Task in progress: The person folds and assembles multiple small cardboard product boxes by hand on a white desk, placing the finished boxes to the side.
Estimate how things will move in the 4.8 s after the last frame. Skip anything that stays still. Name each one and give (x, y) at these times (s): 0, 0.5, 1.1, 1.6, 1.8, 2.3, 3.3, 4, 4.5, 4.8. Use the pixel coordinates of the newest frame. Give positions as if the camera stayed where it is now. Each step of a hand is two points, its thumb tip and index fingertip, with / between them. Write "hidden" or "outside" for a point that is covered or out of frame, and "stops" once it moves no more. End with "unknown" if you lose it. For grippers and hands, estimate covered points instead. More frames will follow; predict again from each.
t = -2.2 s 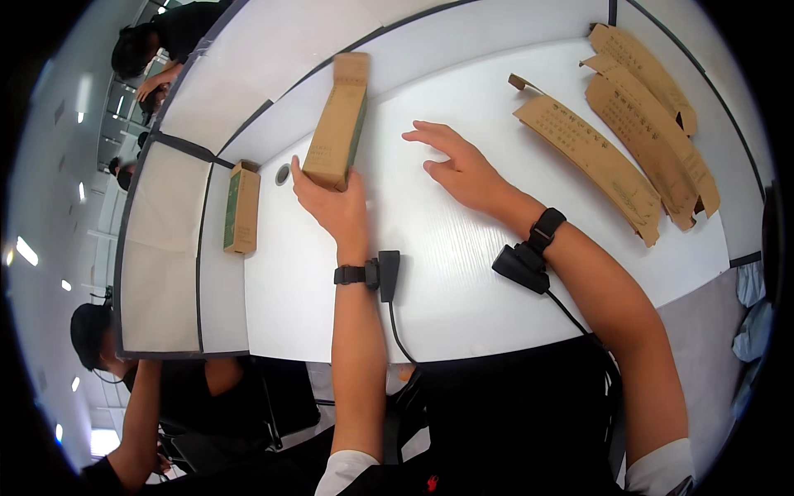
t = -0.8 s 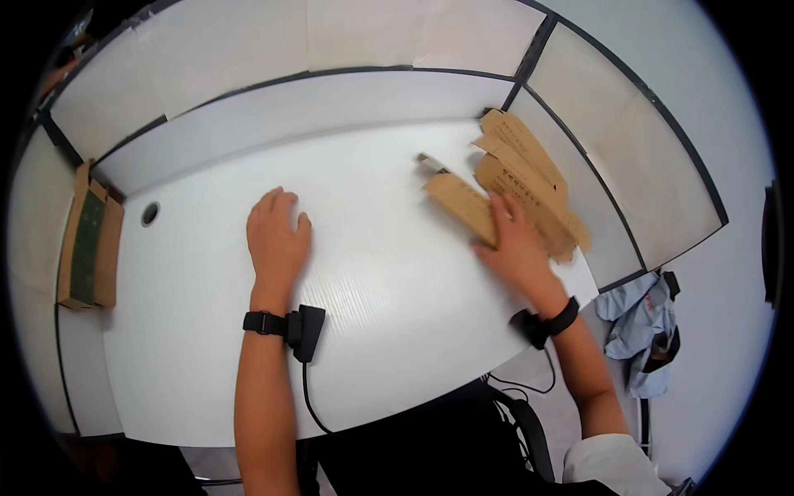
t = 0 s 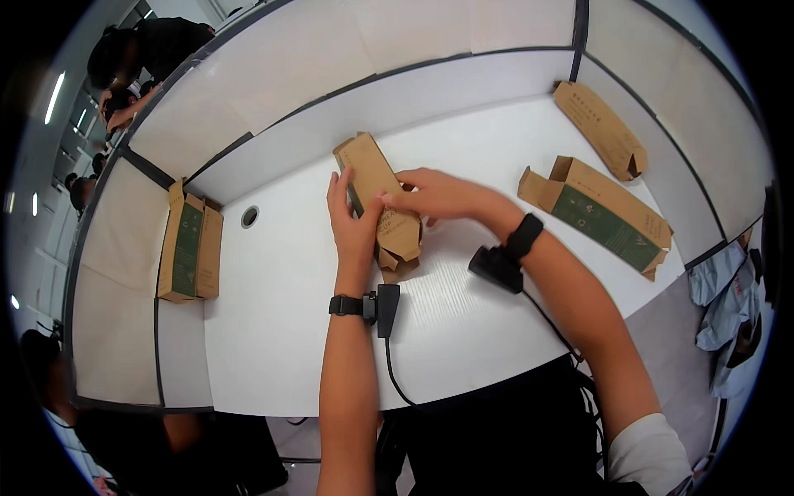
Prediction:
brown and green cardboard box: (378, 198) (385, 205) (395, 205) (396, 210) (389, 215) (403, 188) (445, 162) (437, 163) (411, 170) (409, 169)
left hand: (376, 192)/(352, 169) (379, 204)/(360, 176) (386, 200)/(373, 175) (381, 201)/(371, 181) (375, 204)/(368, 186) (402, 190)/(387, 168) (400, 195)/(412, 181) (431, 206)/(411, 189) (421, 196)/(414, 187) (418, 195)/(402, 186)
right hand: (381, 200)/(389, 195) (641, 84)/(588, 1) (658, 171)/(627, 102) (646, 184)/(611, 112) (620, 209)/(577, 126) (430, 235)/(417, 189) (473, 182)/(466, 171) (452, 203)/(448, 171) (450, 197)/(460, 164) (434, 220)/(442, 166)

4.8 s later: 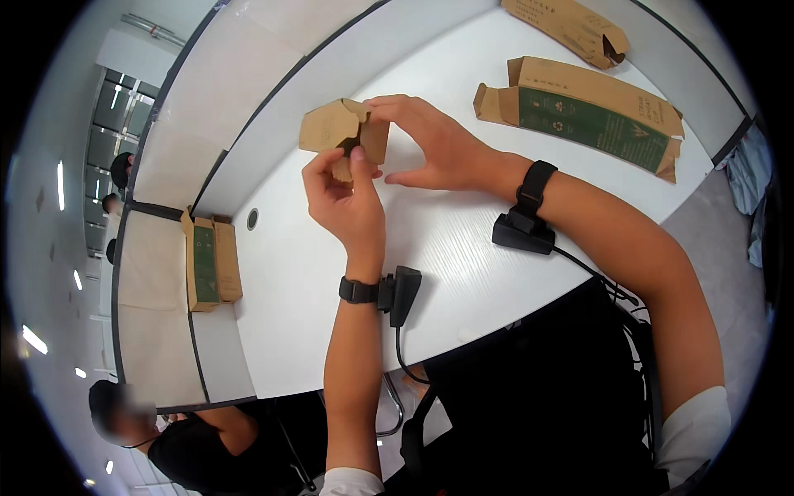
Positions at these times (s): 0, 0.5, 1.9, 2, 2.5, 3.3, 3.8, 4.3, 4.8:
brown and green cardboard box: (341, 134) (364, 113) (382, 98) (384, 97) (381, 98) (370, 110) (360, 117) (272, 187) (182, 257)
left hand: (358, 154)/(339, 152) (360, 168)/(335, 159) (375, 160)/(362, 141) (373, 162)/(363, 141) (370, 157)/(360, 156) (366, 166)/(330, 131) (376, 158)/(328, 151) (267, 224)/(235, 224) (189, 278)/(163, 286)
right hand: (393, 172)/(370, 119) (399, 143)/(376, 96) (410, 139)/(359, 130) (411, 139)/(360, 130) (408, 138)/(359, 136) (406, 137)/(366, 97) (422, 175)/(388, 154) (422, 171)/(398, 162) (424, 173)/(402, 165)

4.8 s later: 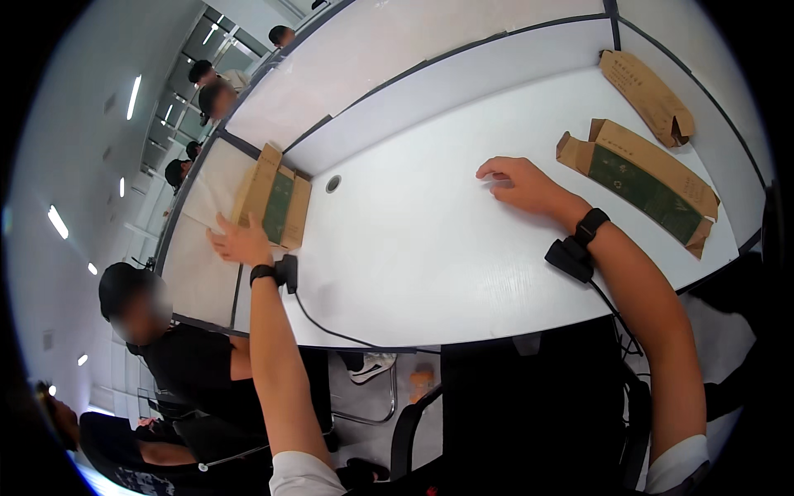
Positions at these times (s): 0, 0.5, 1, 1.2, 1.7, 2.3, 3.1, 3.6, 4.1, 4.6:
brown and green cardboard box: (645, 182) (645, 182) (579, 183) (463, 187) (493, 135) (465, 132) (455, 148) (459, 149) (443, 158) (444, 160)
left hand: (255, 212)/(228, 210) (431, 173)/(422, 167) (449, 165)/(441, 159) (450, 166)/(440, 155) (472, 173)/(453, 147) (475, 186)/(437, 143) (428, 173)/(430, 171) (465, 197)/(442, 164) (449, 180)/(422, 171) (423, 172)/(425, 176)
right hand: (498, 190)/(482, 178) (501, 200)/(486, 169) (581, 193)/(604, 159) (462, 185)/(490, 169) (501, 143)/(492, 132) (473, 157)/(481, 128) (472, 177)/(479, 159) (489, 158)/(480, 151) (470, 177)/(462, 157) (466, 192)/(460, 169)

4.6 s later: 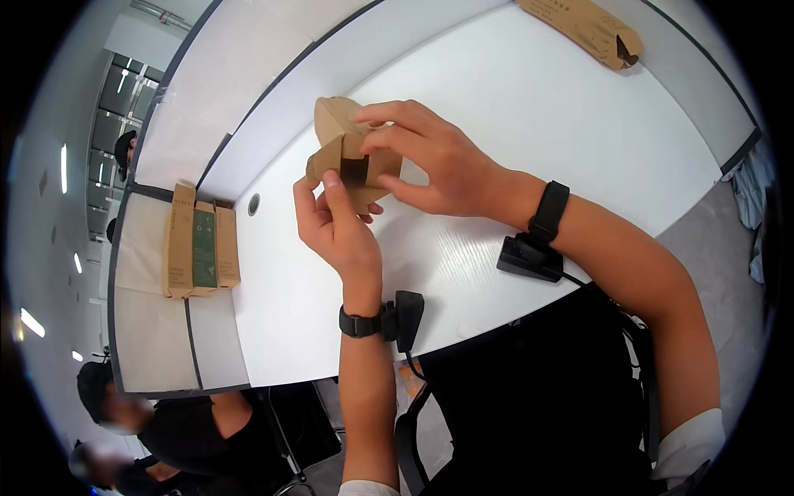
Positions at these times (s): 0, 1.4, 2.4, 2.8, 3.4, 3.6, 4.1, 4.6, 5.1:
brown and green cardboard box: (350, 149) (357, 124) (363, 126) (360, 136) (355, 123) (347, 123) (343, 124) stops
left hand: (326, 172)/(333, 174) (367, 189)/(354, 159) (363, 178)/(356, 170) (368, 180)/(362, 174) (368, 176)/(353, 180) (362, 177)/(347, 190) (344, 186)/(333, 202) stops
right hand: (387, 179)/(369, 154) (398, 144)/(367, 136) (380, 172)/(362, 154) (387, 161)/(357, 111) (393, 174)/(357, 132) (387, 176)/(352, 138) (383, 177)/(344, 146) stops

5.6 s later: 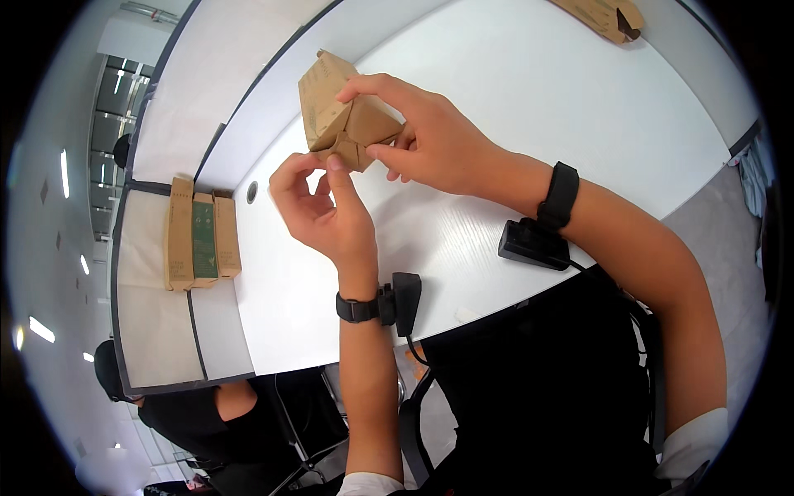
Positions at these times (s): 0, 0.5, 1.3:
left hand: (336, 160)/(316, 156) (339, 151)/(332, 144) (372, 154)/(306, 117)
right hand: (381, 151)/(347, 101) (386, 153)/(353, 106) (390, 142)/(339, 84)

